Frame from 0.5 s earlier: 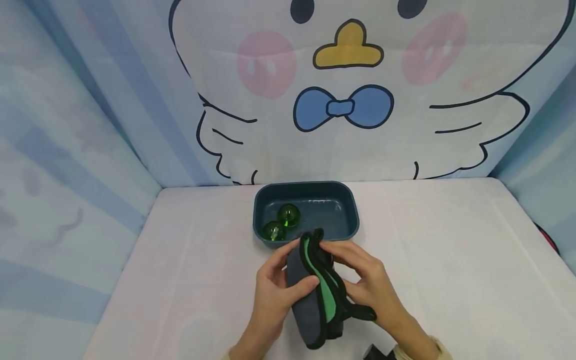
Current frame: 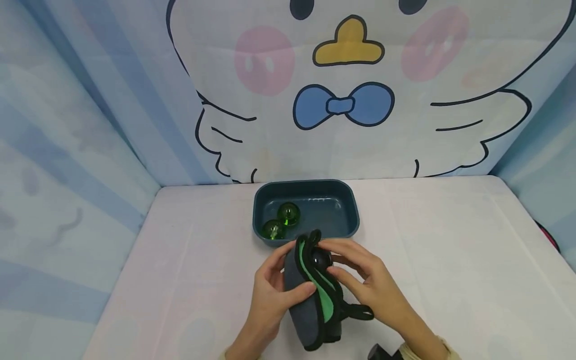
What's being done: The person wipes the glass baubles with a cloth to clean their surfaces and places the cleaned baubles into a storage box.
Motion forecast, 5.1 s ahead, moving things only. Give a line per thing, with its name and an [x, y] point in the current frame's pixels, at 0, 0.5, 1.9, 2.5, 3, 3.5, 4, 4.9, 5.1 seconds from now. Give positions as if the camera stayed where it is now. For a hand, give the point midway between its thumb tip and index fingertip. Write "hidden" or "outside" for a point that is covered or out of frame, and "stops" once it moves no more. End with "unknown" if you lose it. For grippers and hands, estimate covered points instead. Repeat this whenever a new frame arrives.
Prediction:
right hand: [326, 257] [322, 263] [319, 276] [323, 264] [324, 269] [324, 265] [320, 273] [325, 271] [325, 269]

